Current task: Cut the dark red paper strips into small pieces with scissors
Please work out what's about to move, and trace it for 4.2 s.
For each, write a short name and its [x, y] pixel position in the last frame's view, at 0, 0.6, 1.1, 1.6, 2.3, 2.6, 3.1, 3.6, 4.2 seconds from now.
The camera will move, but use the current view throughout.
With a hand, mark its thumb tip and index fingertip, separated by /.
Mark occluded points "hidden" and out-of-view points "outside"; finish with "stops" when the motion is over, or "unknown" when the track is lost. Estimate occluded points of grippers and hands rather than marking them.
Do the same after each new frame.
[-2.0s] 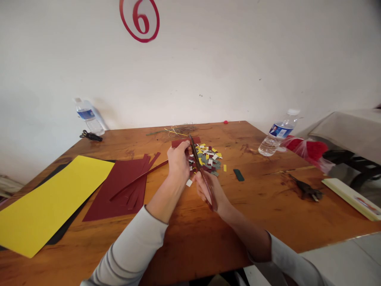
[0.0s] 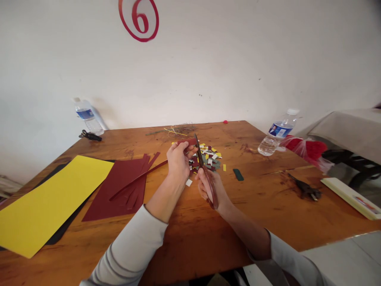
right hand: [195, 166]/[197, 179] [188, 171]/[195, 182] [189, 170]/[194, 181] [188, 170]/[195, 181] [188, 171]/[194, 181] [188, 171]/[195, 181] [188, 171]/[194, 180] [189, 172]/[195, 181] [191, 169]/[195, 180]

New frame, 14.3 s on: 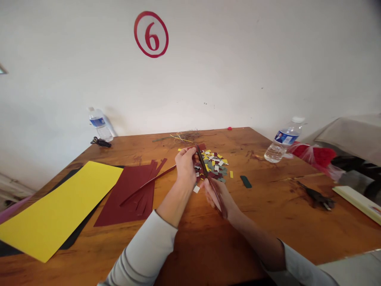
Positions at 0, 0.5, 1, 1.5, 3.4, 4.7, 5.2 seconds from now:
scissors with reddish handles: [206, 175] [207, 175] [207, 175] [206, 175] hidden [208, 192] [207, 191]
dark red paper strip: [196, 147] [197, 147] [197, 148] [197, 149] [196, 166] [195, 161] [195, 159]
left hand: [198, 148]/[192, 153] [199, 149]/[193, 153] [199, 148]/[192, 153] [199, 150]/[194, 154] [196, 162]/[193, 166] [200, 160]/[196, 166] [200, 160]/[196, 166]

